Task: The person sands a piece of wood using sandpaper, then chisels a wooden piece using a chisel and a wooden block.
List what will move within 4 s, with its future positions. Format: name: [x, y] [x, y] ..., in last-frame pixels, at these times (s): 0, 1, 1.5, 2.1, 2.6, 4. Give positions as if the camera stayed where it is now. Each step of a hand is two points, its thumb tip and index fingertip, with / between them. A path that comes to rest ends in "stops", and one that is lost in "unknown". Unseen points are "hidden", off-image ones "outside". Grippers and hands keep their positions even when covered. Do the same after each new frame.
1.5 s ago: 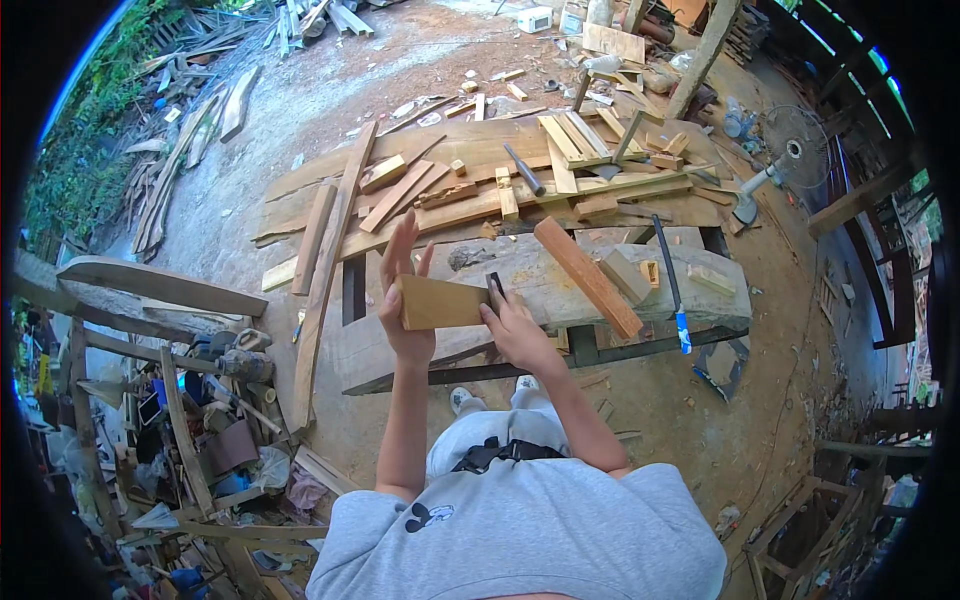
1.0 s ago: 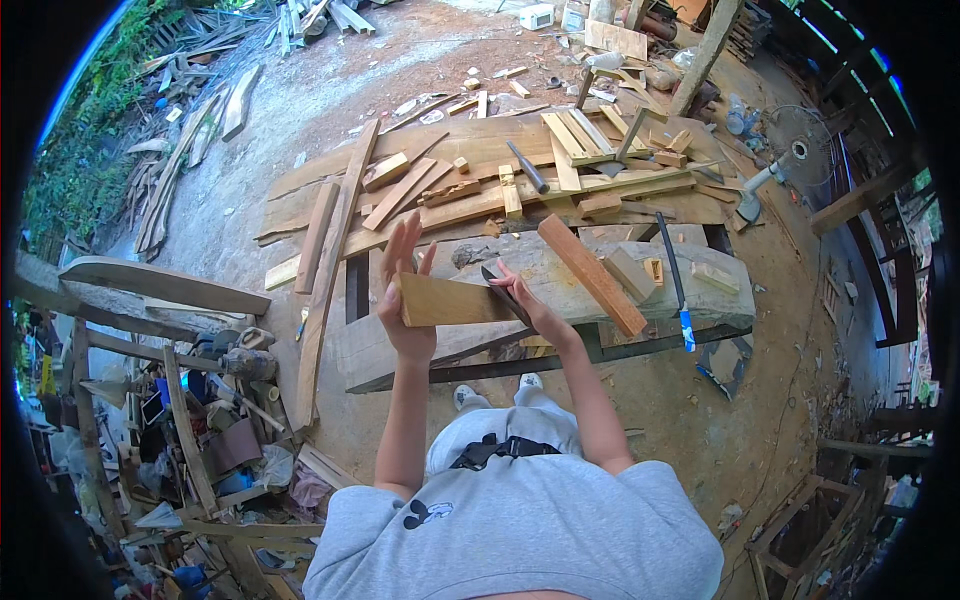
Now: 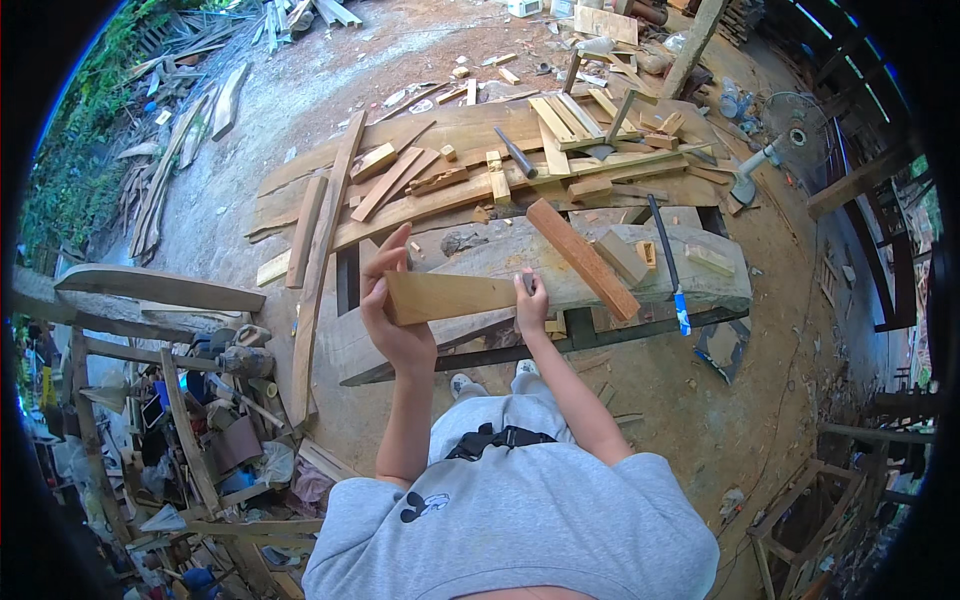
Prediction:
flat yellow-brown wooden plank: [454, 295] [454, 290] [435, 289] [428, 291] [427, 288] hidden
dark gray sandpaper sheet: [528, 282] [503, 270] [495, 272] [470, 265] [472, 257] [410, 282]
left hand: [385, 285]/[402, 244] [396, 273]/[404, 227] [365, 273]/[369, 225] [343, 271]/[340, 222] [342, 263]/[340, 210] unknown
right hand: [519, 275]/[526, 267] [494, 263]/[483, 264] [484, 256]/[467, 259] [459, 248]/[463, 240] [449, 238]/[460, 228] [333, 297]/[327, 228]

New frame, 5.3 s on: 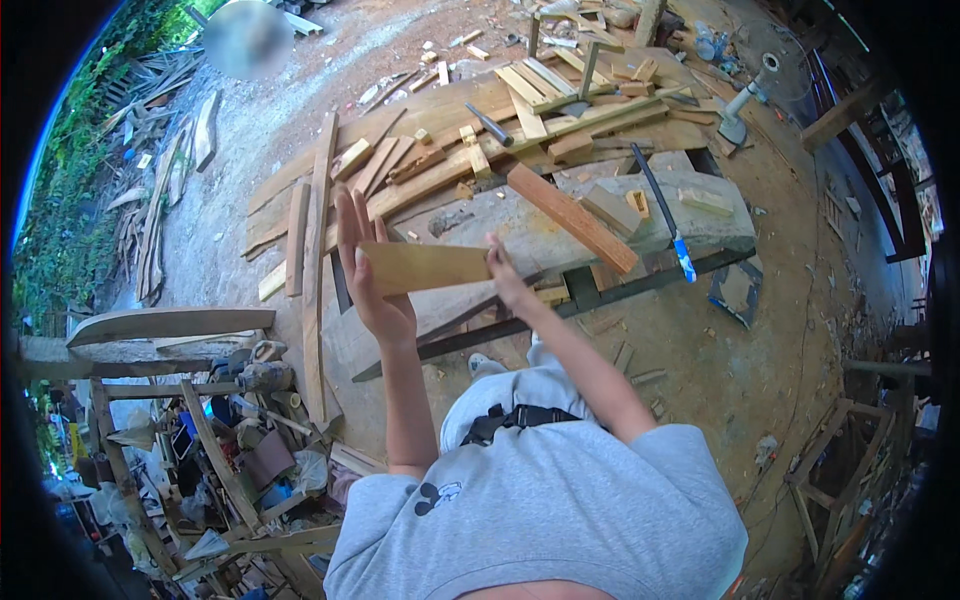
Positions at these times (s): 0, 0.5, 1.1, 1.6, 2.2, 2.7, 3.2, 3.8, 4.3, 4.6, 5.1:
flat yellow-brown wooden plank: [429, 267] [423, 276] [458, 220] [579, 250] [539, 240] [543, 264] [646, 235] [691, 296] [690, 295] [689, 312] [703, 327]
dark gray sandpaper sheet: [492, 259] [484, 260] [623, 322] [629, 361] [600, 353] [598, 332] [622, 345] [674, 339] [686, 350] [693, 363] [706, 387]
left hand: [361, 254]/[341, 198] [328, 273]/[336, 243] [314, 241]/[368, 206] [504, 183]/[536, 206] [466, 143]/[487, 167] [480, 172]/[483, 194] [416, 151]/[453, 162] [572, 171]/[574, 207] [577, 172]/[583, 207] [587, 189]/[588, 220] [624, 209]/[662, 190]
right hand: [487, 243]/[489, 234] [479, 251]/[480, 234] [651, 307]/[636, 293] [658, 358]/[648, 340] [629, 339]/[612, 327] [621, 318]/[607, 306] [655, 337]/[642, 315] [708, 354]/[701, 336] [725, 355]/[713, 339] [731, 368]/[722, 351] [736, 393]/[736, 375]

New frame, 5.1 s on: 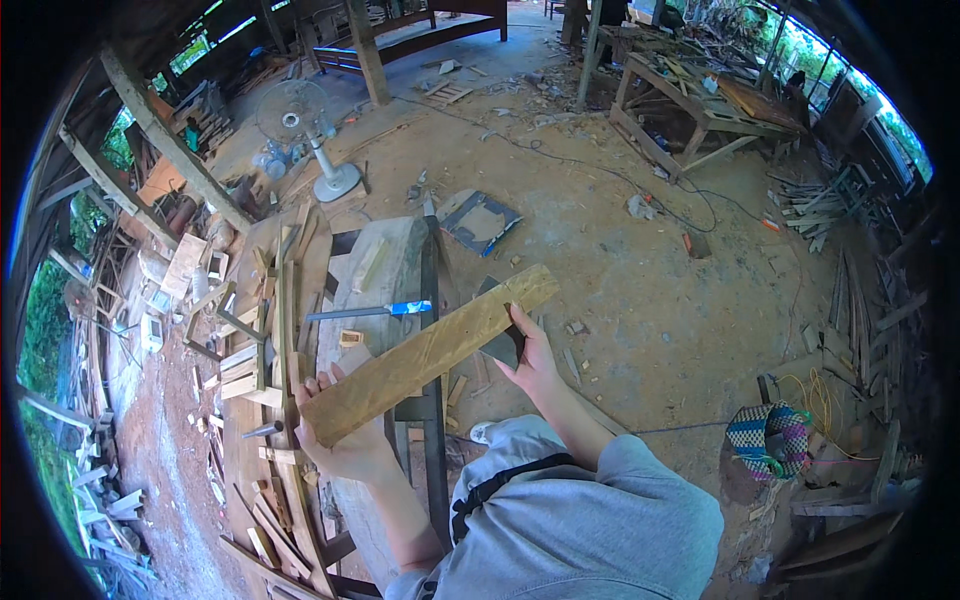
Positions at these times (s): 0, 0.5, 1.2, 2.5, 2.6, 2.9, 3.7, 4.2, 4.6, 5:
flat yellow-brown wooden plank: [425, 355] [432, 352] [434, 353] [463, 372] [460, 373] [429, 378] [429, 391] [440, 394] stops
dark gray sandpaper sheet: [502, 339] [512, 337] [511, 337] [502, 342] [499, 343] [484, 317] [427, 341] [437, 341] stops
left hand: [297, 426]/[297, 375] [312, 423]/[306, 371] [310, 418]/[310, 370] [432, 457]/[451, 437] [427, 458]/[449, 438] [410, 469]/[428, 443] [444, 462]/[445, 438] [454, 458]/[455, 442] stops
right hand: [517, 306]/[499, 303] [527, 304]/[511, 300] [528, 304]/[510, 301] [505, 306]/[486, 304] [501, 305]/[482, 305] [505, 289]/[477, 291] [425, 377]/[395, 338] [432, 371]/[410, 333] stops

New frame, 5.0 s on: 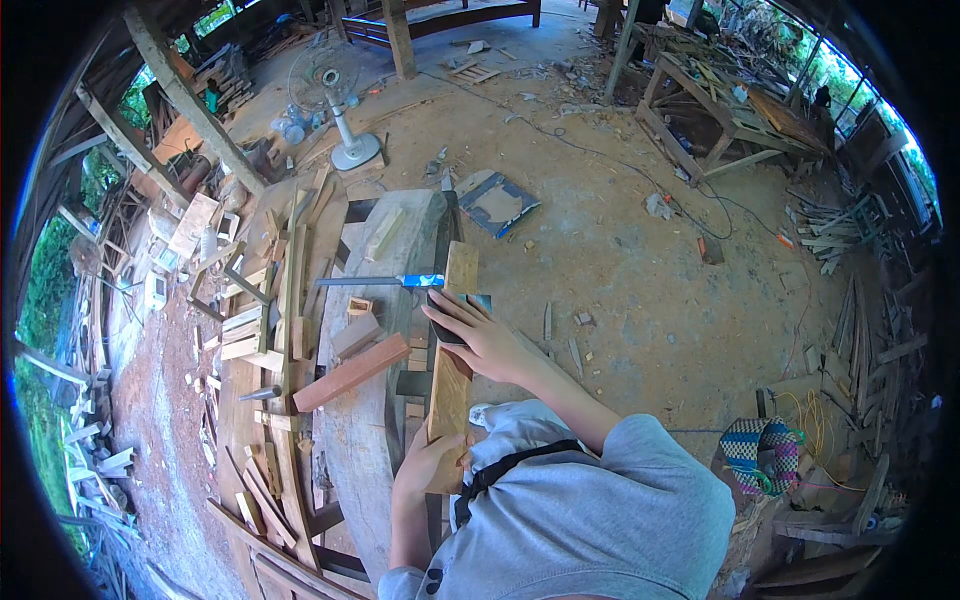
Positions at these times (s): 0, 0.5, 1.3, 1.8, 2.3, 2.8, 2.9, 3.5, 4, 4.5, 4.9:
flat yellow-brown wooden plank: [451, 375] [452, 377] [443, 374] [431, 378] [427, 377] [415, 371] [419, 362] [436, 341] [436, 327] [426, 323] [449, 342]
dark gray sandpaper sheet: [456, 319] [455, 320] [444, 338] [416, 292] [416, 311] [405, 324] [401, 280] [435, 247] [452, 242] [442, 307] [454, 245]
left hand: [462, 439]/[465, 423] [462, 438]/[464, 420] [455, 436]/[457, 419] [451, 448]/[448, 426] [452, 440]/[447, 420] [447, 431]/[439, 411] [447, 433]/[440, 414] [463, 427]/[453, 401] [463, 413]/[460, 400] [453, 398]/[453, 390] [465, 421]/[466, 411]
right hand: [445, 346]/[428, 308] [444, 344]/[428, 307] [435, 360]/[420, 323] [410, 307]/[397, 278] [409, 322]/[395, 292] [398, 331]/[378, 307] [389, 300]/[373, 276] [422, 261]/[416, 230] [436, 259]/[434, 217] [431, 328]/[414, 284] [444, 261]/[442, 228]

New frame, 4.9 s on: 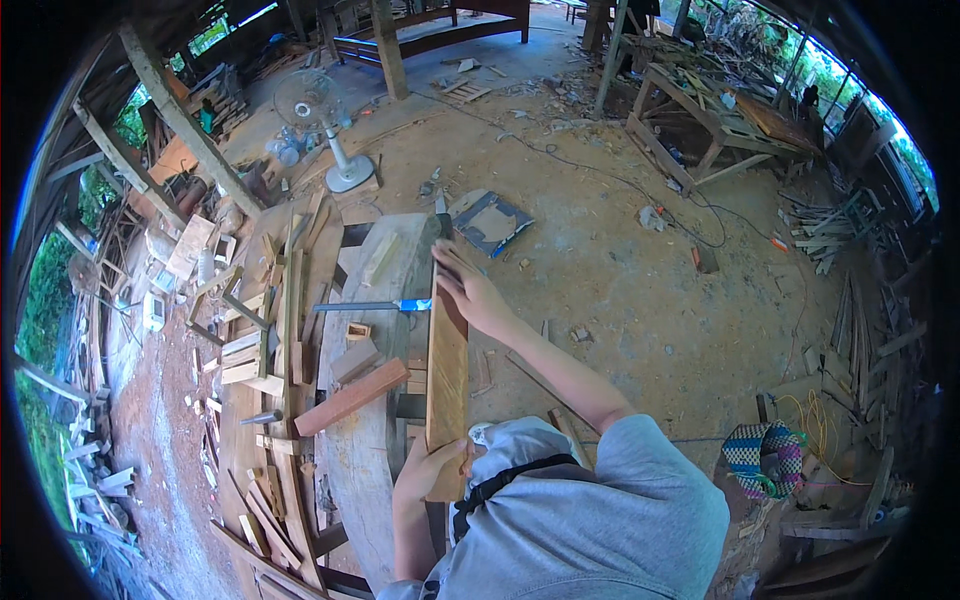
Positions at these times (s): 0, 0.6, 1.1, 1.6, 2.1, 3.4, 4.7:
flat yellow-brown wooden plank: [447, 367] [368, 470] [352, 472] [328, 454] [324, 441] [319, 418] [311, 424]
dark gray sandpaper sheet: [449, 271] [443, 395] [447, 401] [440, 177] [386, 408] [331, 403] [318, 414]
left hand: [464, 444]/[466, 434] [358, 527]/[377, 492] [321, 537]/[326, 504] [301, 517]/[276, 508] [319, 482]/[276, 469] [252, 466]/[274, 469] [254, 470]/[270, 471]
right hand: [439, 287]/[437, 255] [437, 375]/[434, 384] [444, 384]/[439, 390] [437, 179]/[438, 172] [373, 397]/[368, 404] [315, 413]/[300, 401] [307, 410]/[301, 397]

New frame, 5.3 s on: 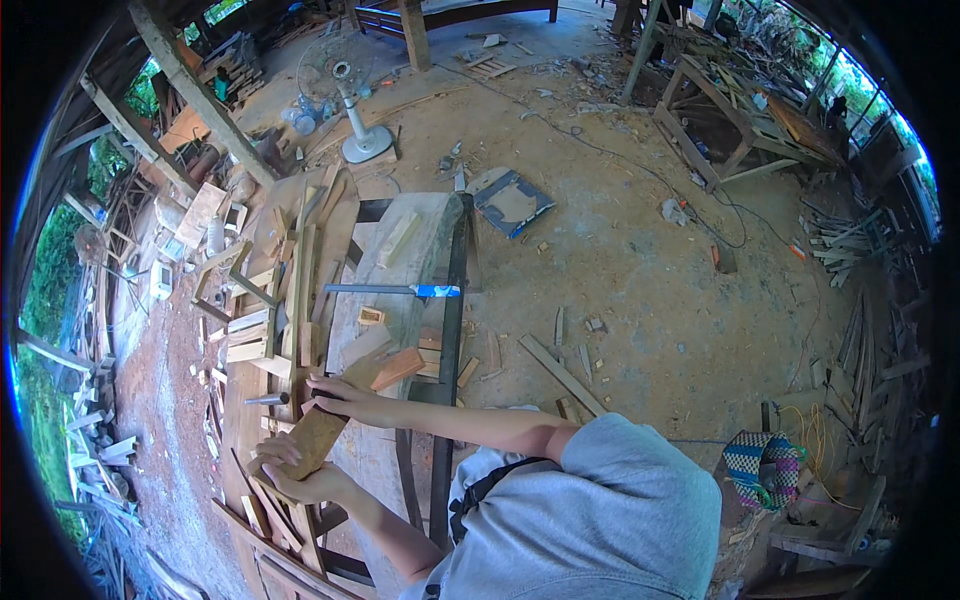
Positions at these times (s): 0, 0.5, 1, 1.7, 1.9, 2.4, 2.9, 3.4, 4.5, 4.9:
flat yellow-brown wooden plank: [326, 420] [315, 432] [295, 449] [290, 450] [304, 450] [317, 445] [317, 439] [313, 420] [300, 435] [306, 430]
dark gray sandpaper sheet: [329, 402] [340, 390] [358, 372] [300, 429] [355, 374] [352, 392] [350, 382] [331, 395] [321, 404] [337, 387]
left hand: [265, 462]/[283, 466] [261, 473]/[258, 459] [250, 480]/[263, 474] [255, 467]/[266, 465] [259, 479]/[268, 468] [288, 480]/[291, 452] [278, 479]/[285, 456] [270, 438]/[274, 432] [258, 457]/[267, 436] [256, 464]/[262, 446]
right hand: [319, 402]/[312, 382] [334, 412]/[317, 382] [350, 381]/[343, 366] [318, 415]/[317, 415] [329, 367]/[338, 375] [342, 377]/[345, 378] [359, 374]/[358, 369] [339, 402]/[332, 383] [335, 404]/[334, 401] [339, 393]/[338, 390]

